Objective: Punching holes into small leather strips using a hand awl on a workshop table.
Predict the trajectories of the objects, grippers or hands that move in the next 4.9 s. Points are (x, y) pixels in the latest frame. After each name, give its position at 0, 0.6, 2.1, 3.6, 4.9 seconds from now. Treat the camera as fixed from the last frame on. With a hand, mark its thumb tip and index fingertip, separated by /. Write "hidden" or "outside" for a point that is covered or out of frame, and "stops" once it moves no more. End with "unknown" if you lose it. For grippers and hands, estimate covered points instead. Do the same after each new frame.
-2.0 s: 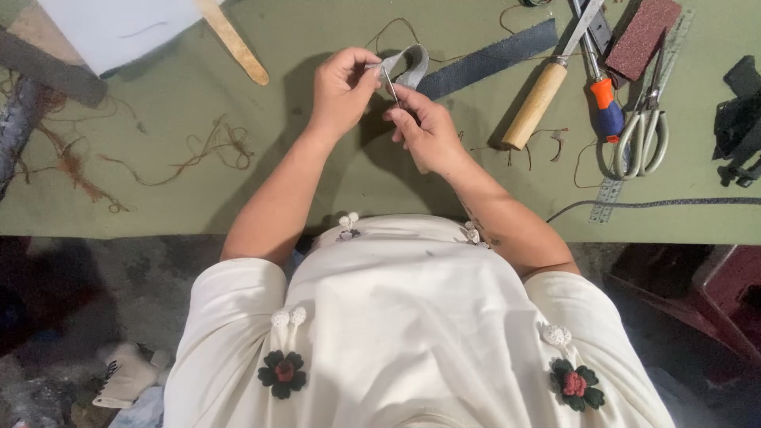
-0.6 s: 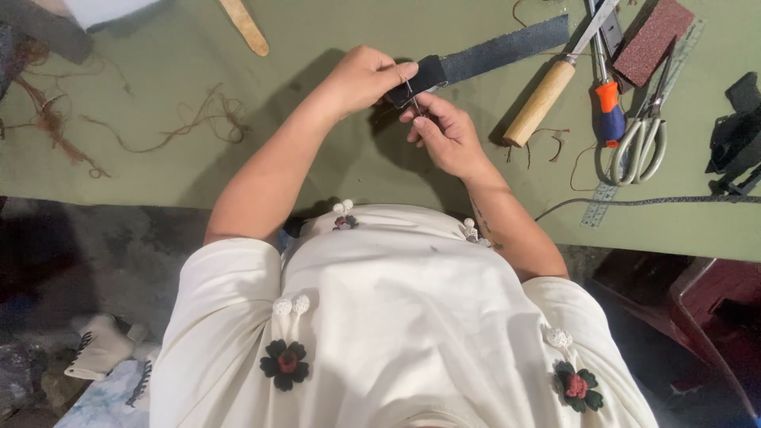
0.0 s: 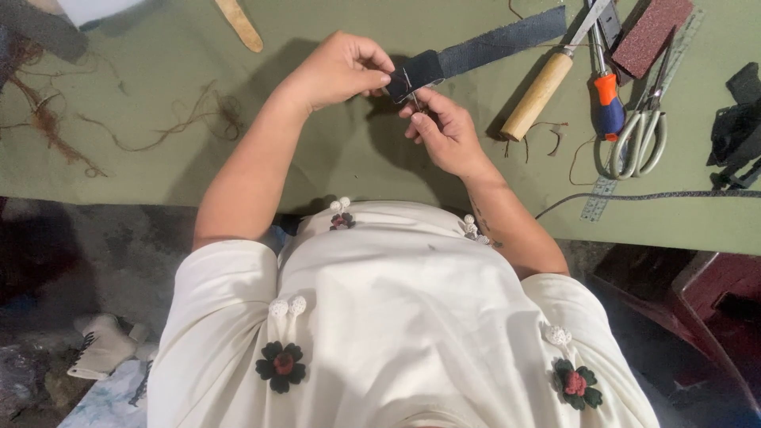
wooden-handled awl: (422, 112) (415, 112) (420, 114) (424, 127) (423, 105)
long brown stitching thread: hidden (418, 44) (406, 42) (478, 46) hidden
left hand: (387, 78)/(392, 77) (398, 35)/(418, 17) (399, 79)/(400, 75) (399, 87)/(403, 92) (396, 55)/(393, 64)
right hand: (416, 115)/(407, 93) (412, 118)/(406, 91) (402, 113)/(408, 90) (414, 125)/(418, 101) (408, 108)/(408, 65)

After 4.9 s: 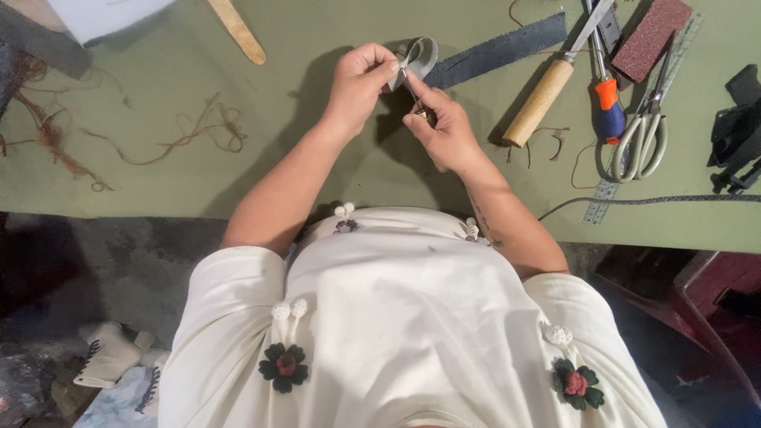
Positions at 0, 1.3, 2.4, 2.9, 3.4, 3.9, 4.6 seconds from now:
black leather strip with grey back: (442, 74) (431, 68) (425, 68) (426, 68) (435, 63) (434, 66) (426, 67)
wooden-handled awl: (423, 113) (404, 110) (399, 108) (405, 109) (418, 105) (415, 106) (435, 103)
left hand: (396, 65)/(393, 74) (379, 53)/(379, 67) (376, 53)/(373, 62) (381, 62)/(376, 64) (391, 62)/(402, 59) (388, 59)/(395, 69) (392, 61)/(399, 62)
right hand: (409, 116)/(408, 75) (390, 110)/(393, 70) (389, 109)/(387, 68) (396, 113)/(390, 76) (402, 102)/(402, 80) (401, 101)/(402, 80) (414, 97)/(435, 47)

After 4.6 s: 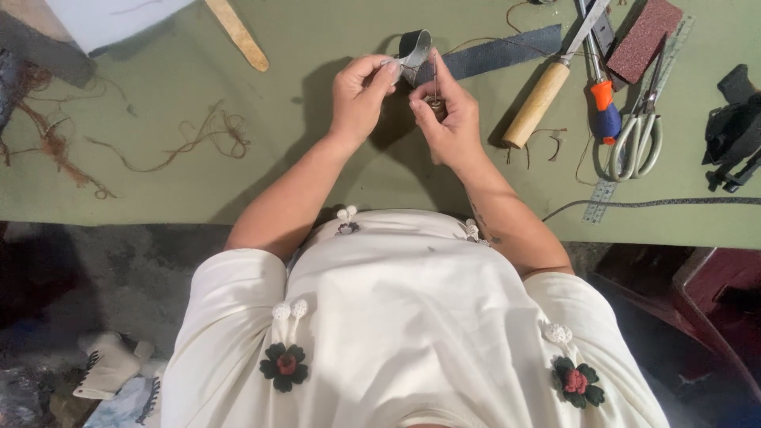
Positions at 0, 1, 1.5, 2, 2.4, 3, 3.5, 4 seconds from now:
black leather strip with grey back: (426, 71) (423, 59) (298, 8) (304, 13) (308, 17) (330, 26) (328, 33) (336, 30)
wooden-handled awl: (435, 106) (626, 128) (656, 147) (701, 164) (479, 97) (461, 86) (462, 107) (457, 113)
long brown stitching thread: (505, 42) (473, 45) (460, 81) (415, 57) (434, 57) (434, 57) (423, 74) (501, 71)
left hand: (392, 67)/(399, 67) (296, 10)/(300, 14) outside outside (391, 45)/(395, 35) (428, 82)/(443, 72) (409, 78)/(419, 62) (432, 47)/(440, 25)
right hand: (414, 101)/(434, 51) (653, 80)/(670, 51) (696, 100)/(736, 74) outside (436, 98)/(456, 55) (424, 76)/(442, 52) (448, 59)/(446, 60) (449, 65)/(448, 67)

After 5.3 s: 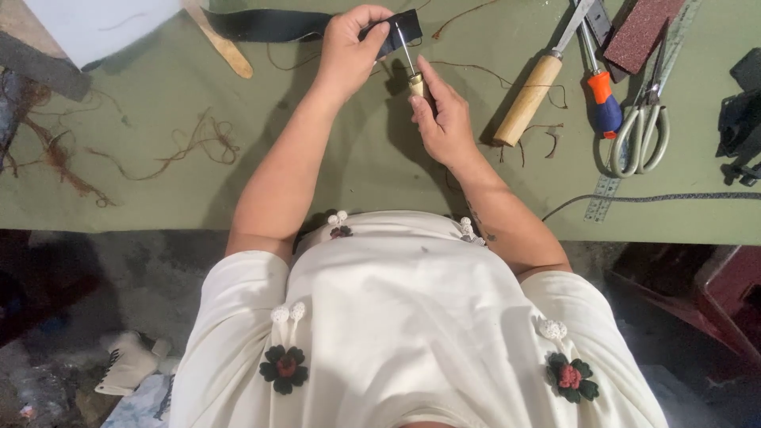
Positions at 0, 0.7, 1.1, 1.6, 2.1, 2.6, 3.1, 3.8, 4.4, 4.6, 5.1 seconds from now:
black leather strip with grey back: (303, 25) (299, 24) (305, 23) (315, 25) (322, 34) (287, 98) (341, 107) (340, 103) (355, 111) (354, 110) (362, 113)
wooden-handled awl: (417, 86) (412, 85) (411, 87) (412, 87) (425, 96) (434, 99) (449, 101) (452, 98) (447, 104) stops
long brown stitching thread: (470, 67) (470, 67) (470, 67) (470, 67) (470, 67) (470, 67) (406, 65) (307, 62) (196, 72) stops
left hand: (385, 25)/(396, 22) (392, 25)/(390, 34) (390, 31)/(396, 33) (393, 37)/(399, 39) (416, 72)/(423, 64) (391, 98)/(385, 70) (381, 68)/(388, 74) (100, 51)/(90, 40) (422, 58)/(429, 56) (416, 43)/(419, 51) (424, 21)/(423, 35)
right hand: (418, 98)/(421, 60) (415, 96)/(411, 55) (407, 96)/(407, 62) (409, 97)/(409, 64) (422, 103)/(418, 78) (426, 106)/(433, 65) (446, 94)/(448, 56) (448, 90)/(449, 52) (442, 93)/(465, 38) (445, 90)/(464, 38) (438, 91)/(455, 41)

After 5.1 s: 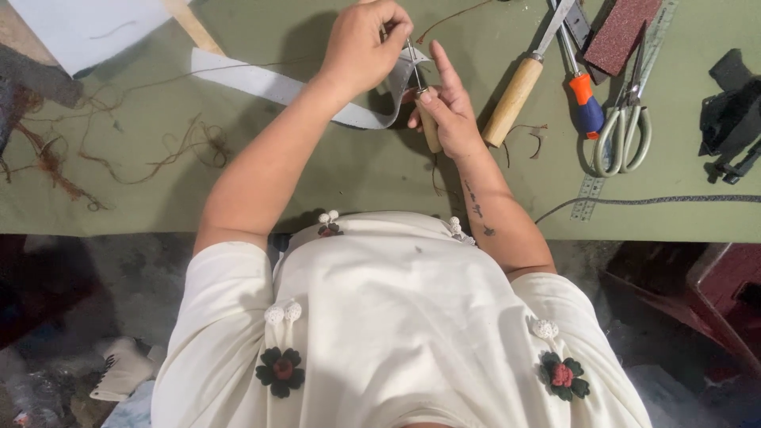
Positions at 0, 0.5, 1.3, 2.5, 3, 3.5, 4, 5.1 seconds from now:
black leather strip with grey back: (347, 115) (336, 109) (324, 105) (311, 102) (302, 97) (293, 95) (301, 99) (336, 112)
wooden-handled awl: (426, 105) (436, 99) (420, 100) (417, 106) (421, 110) (419, 105) (415, 99) (408, 103)
long brown stitching thread: (178, 77) (178, 80) (193, 89) stops
left hand: (404, 25)/(403, 38) (319, 89)/(321, 89) (401, 65)/(403, 56) (390, 53)/(388, 63) (390, 53)/(386, 60) (386, 56)/(396, 55) (389, 55)/(395, 64) (407, 74)/(402, 75)
right hand: (421, 92)/(437, 44) (436, 83)/(433, 57) (411, 97)/(426, 55) (409, 106)/(405, 69) (415, 110)/(407, 80) (411, 105)/(407, 80) (414, 100)/(407, 77) (404, 108)/(399, 89)

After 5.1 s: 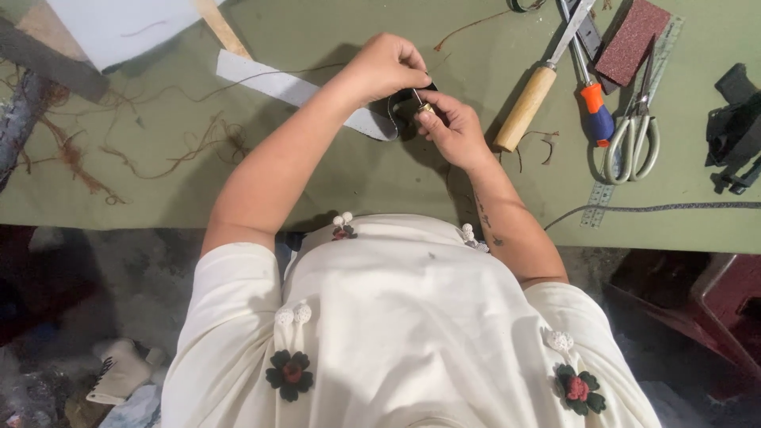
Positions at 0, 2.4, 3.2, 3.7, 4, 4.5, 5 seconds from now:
black leather strip with grey back: (354, 117) (247, 44) (484, 62) (491, 70) (502, 70) (511, 71) (495, 68)
wooden-handled awl: (424, 109) hidden (542, 80) (565, 79) (442, 104) (435, 74) (414, 117)
long brown stitching thread: (220, 89) (401, 72) (491, 40) stops
left hand: (426, 81)/(421, 82) outside (382, 50)/(369, 63) (366, 59)/(361, 56) (370, 64)/(384, 53) (370, 75)/(382, 56) (374, 72)/(384, 74)
right hand: (421, 114)/(416, 96) outside (530, 68)/(532, 28) (518, 72)/(568, 27) (409, 108)/(423, 67) (412, 80)/(420, 59) (413, 118)/(401, 97)

